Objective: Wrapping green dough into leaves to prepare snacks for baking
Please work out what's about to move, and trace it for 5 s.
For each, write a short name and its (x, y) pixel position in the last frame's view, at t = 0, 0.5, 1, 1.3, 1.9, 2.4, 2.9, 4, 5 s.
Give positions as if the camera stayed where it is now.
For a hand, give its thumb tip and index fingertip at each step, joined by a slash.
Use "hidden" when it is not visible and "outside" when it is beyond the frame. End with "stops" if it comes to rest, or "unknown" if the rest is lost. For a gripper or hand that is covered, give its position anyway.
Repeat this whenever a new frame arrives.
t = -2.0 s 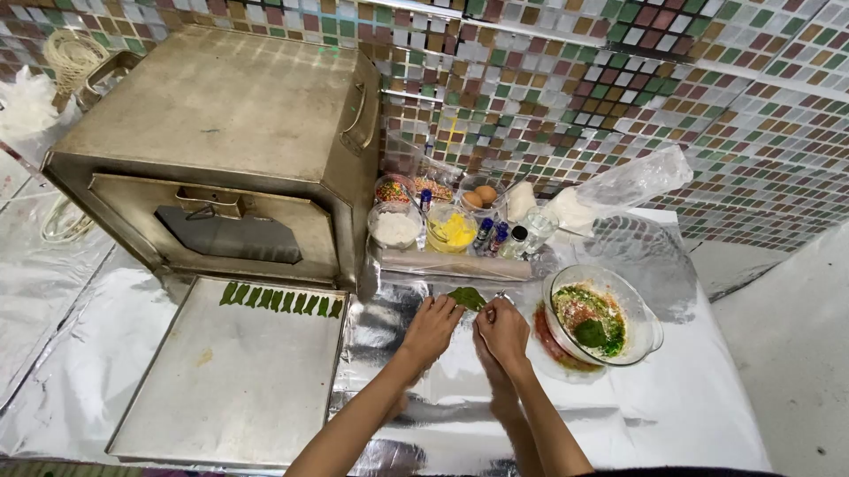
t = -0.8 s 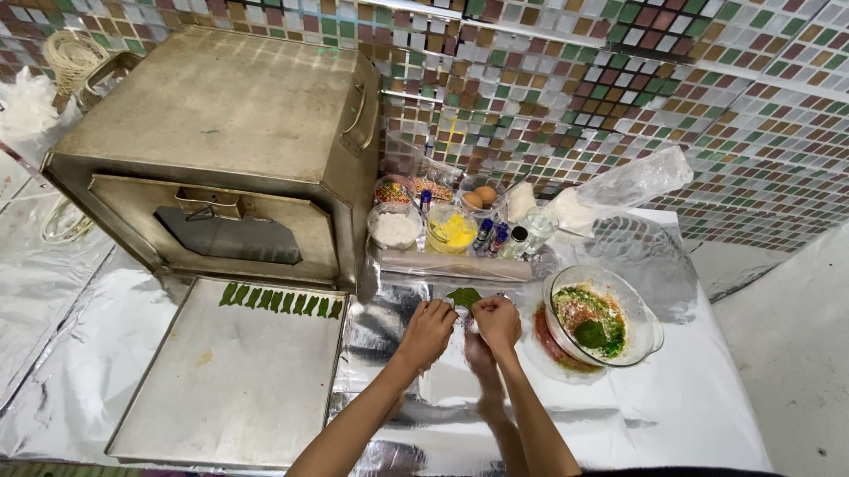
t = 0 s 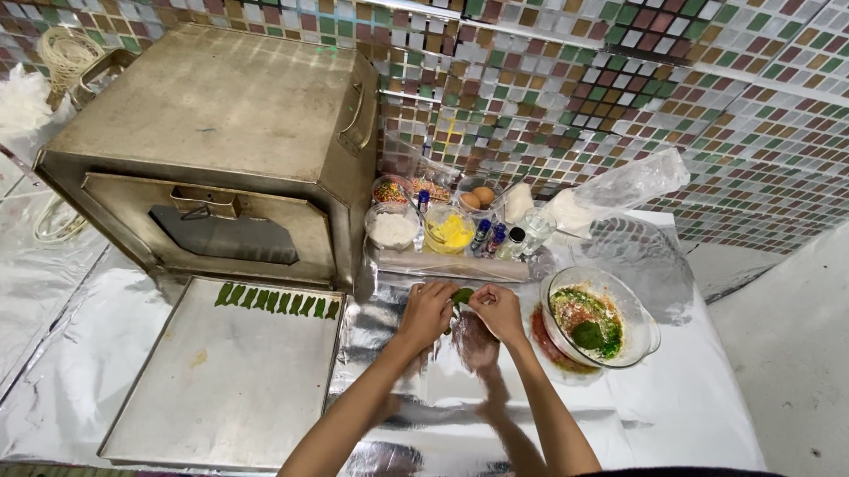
flat green dough sheet: (462, 297) (465, 295) (455, 305) (453, 307) (447, 310) (452, 305) stops
small green dough cutout: hidden hidden hidden hidden (446, 287) (327, 289) (211, 290) stops
left hand: (449, 306)/(459, 290) (465, 302)/(466, 299) (458, 296)/(458, 291) (457, 293)/(456, 288) (448, 290)/(444, 282) (302, 296)/(301, 291) (200, 288)/(208, 290) (204, 284)/(209, 288) (246, 306)/(217, 286)
right hand: (471, 302)/(470, 299) (472, 301)/(471, 294) (470, 312)/(462, 293) (450, 309)/(457, 298) stops

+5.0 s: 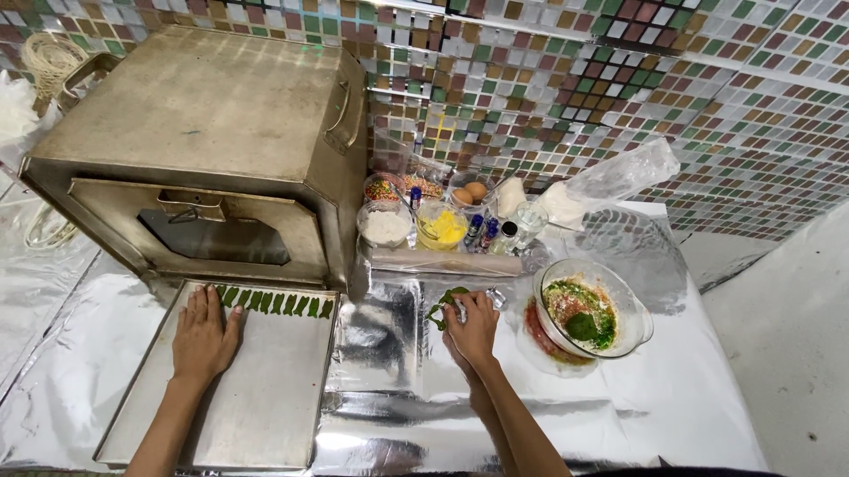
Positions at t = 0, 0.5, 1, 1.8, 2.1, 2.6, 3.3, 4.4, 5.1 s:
flat green dough sheet: (447, 301) (456, 299) (456, 299) (462, 296) (462, 296) (470, 297) stops
left hand: (242, 309)/(212, 290) (272, 310)/(268, 295) (439, 339)/(443, 318) (458, 338)/(455, 310) (457, 337)/(455, 310) (462, 327)/(461, 298) (470, 326)/(463, 293) (476, 341)/(462, 295) (476, 341)/(463, 293)
right hand: (447, 307)/(452, 298) (491, 304)/(498, 291) (498, 304)/(502, 298) (466, 300)/(465, 289) (468, 300)/(466, 290) (468, 301)/(466, 291) (474, 294)/(481, 308) stops

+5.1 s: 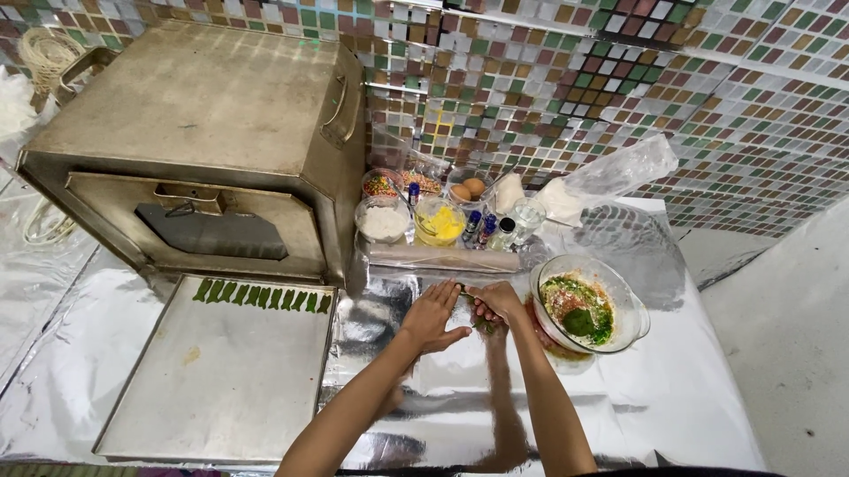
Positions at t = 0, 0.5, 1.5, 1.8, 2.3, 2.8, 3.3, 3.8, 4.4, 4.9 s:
left hand: (471, 334)/(459, 288) (472, 335)/(460, 288) (461, 318)/(450, 292) (461, 319)/(450, 293) (461, 318)/(448, 294) (460, 317)/(448, 297) (459, 317)/(447, 301) (457, 313)/(444, 304) stops
right hand: (467, 289)/(475, 302) (463, 283)/(474, 303) (470, 288)/(473, 289) (468, 298)/(464, 294) (489, 290)/(484, 288) (484, 297)/(487, 292) (475, 302)/(476, 304) (478, 303)/(481, 305) (473, 302)/(474, 292) (468, 293)/(468, 292)

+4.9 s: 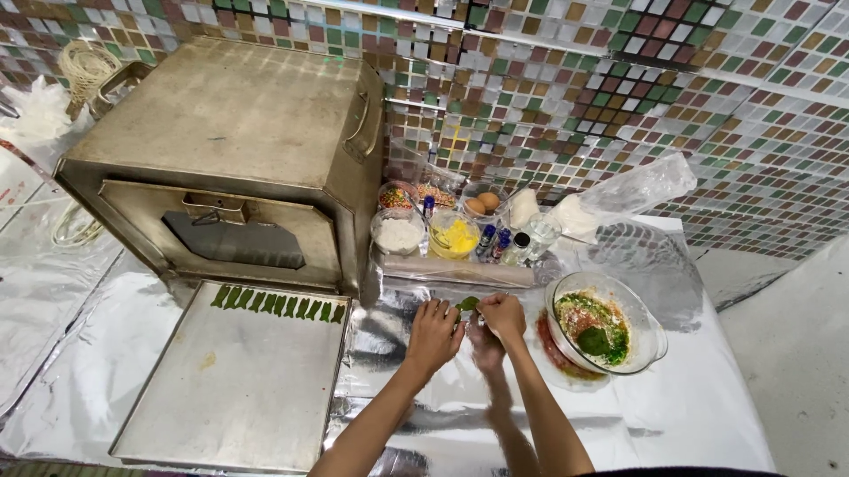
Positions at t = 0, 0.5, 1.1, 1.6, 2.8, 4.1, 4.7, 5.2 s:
flat green dough sheet: (468, 303) (469, 304) (469, 305) (471, 304) (473, 312) (449, 321) stops
left hand: (464, 323)/(454, 317) (461, 320)/(454, 314) (465, 300)/(465, 296) (457, 311)/(456, 308) (470, 314)/(469, 306) (195, 291)/(201, 293) (199, 292)/(204, 288) (205, 289)/(199, 284)
right hand: (480, 305)/(480, 304) (479, 296)/(481, 294) (475, 297)/(477, 291) (484, 294)/(486, 287) (476, 296)/(474, 292) (492, 315)/(484, 310) stops

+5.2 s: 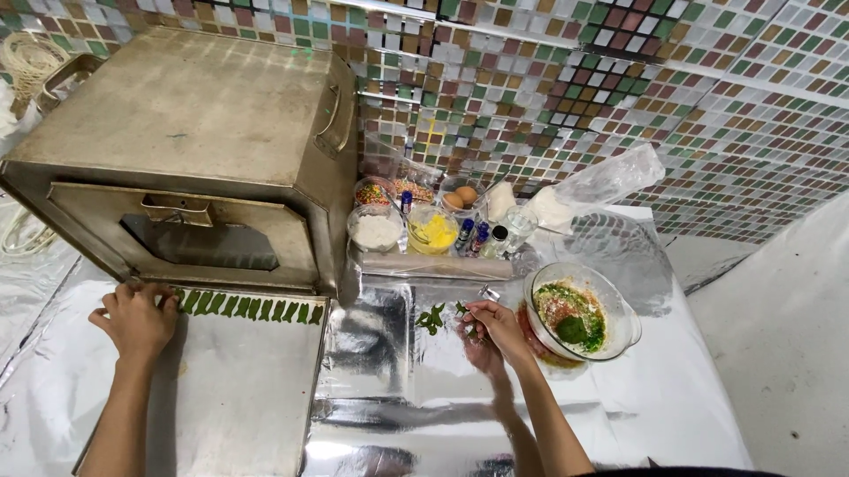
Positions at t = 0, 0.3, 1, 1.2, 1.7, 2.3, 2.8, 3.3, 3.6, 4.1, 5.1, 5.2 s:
left hand: (174, 296)/(166, 291) (175, 296)/(168, 289) (198, 307)/(187, 288) (237, 311)/(234, 307) (392, 340)/(398, 318) (428, 332)/(430, 311) (432, 332)/(440, 307) (419, 307)/(426, 294) (425, 285)/(443, 298) (420, 292)/(438, 316) (439, 303)/(453, 307) (441, 310)/(455, 309)
right hand: (473, 311)/(465, 306) (473, 312)/(464, 307) (484, 327)/(489, 319) (481, 339)/(477, 325) (458, 327)/(458, 318) (474, 313)/(471, 306) (443, 334)/(436, 304) (440, 321)/(433, 311) (432, 320)/(429, 305) (432, 343)/(428, 326) (493, 306)/(496, 295) (494, 307)/(496, 297)

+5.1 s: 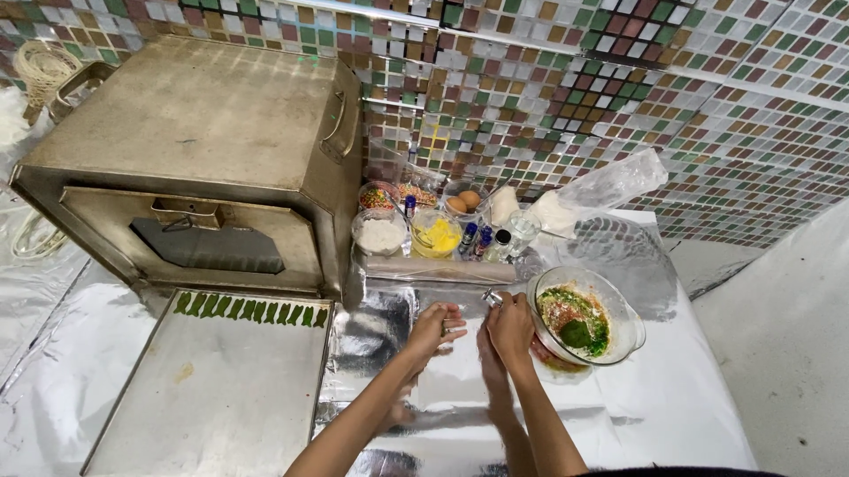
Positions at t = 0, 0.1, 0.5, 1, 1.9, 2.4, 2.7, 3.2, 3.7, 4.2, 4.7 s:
small metal cookie cutter: (492, 299) (491, 299) (489, 302) (443, 315) hidden hidden hidden hidden hidden hidden hidden
round green dough lump: (573, 334) (573, 334) (573, 334) (573, 334) (573, 334) (573, 334) (573, 334) (573, 334) (573, 327) (574, 322) (503, 299)
left hand: (442, 306)/(455, 310) (443, 313)/(457, 311) (455, 334)/(471, 321) (444, 324)/(449, 300) (371, 300)/(363, 288) (371, 296)/(358, 295) (358, 302)/(356, 295) (350, 301)/(354, 294) (368, 299)/(369, 286) (428, 331)/(430, 324) (450, 294)/(464, 294)
right hand: (496, 309)/(499, 298) (497, 310)/(498, 300) (488, 308)/(493, 301) (452, 319)/(452, 307) (445, 329)/(443, 313) (449, 330)/(446, 316) (450, 330)/(448, 316) (454, 330)/(450, 317) (531, 292)/(531, 282) (557, 332)/(573, 315) (490, 320)/(510, 284)

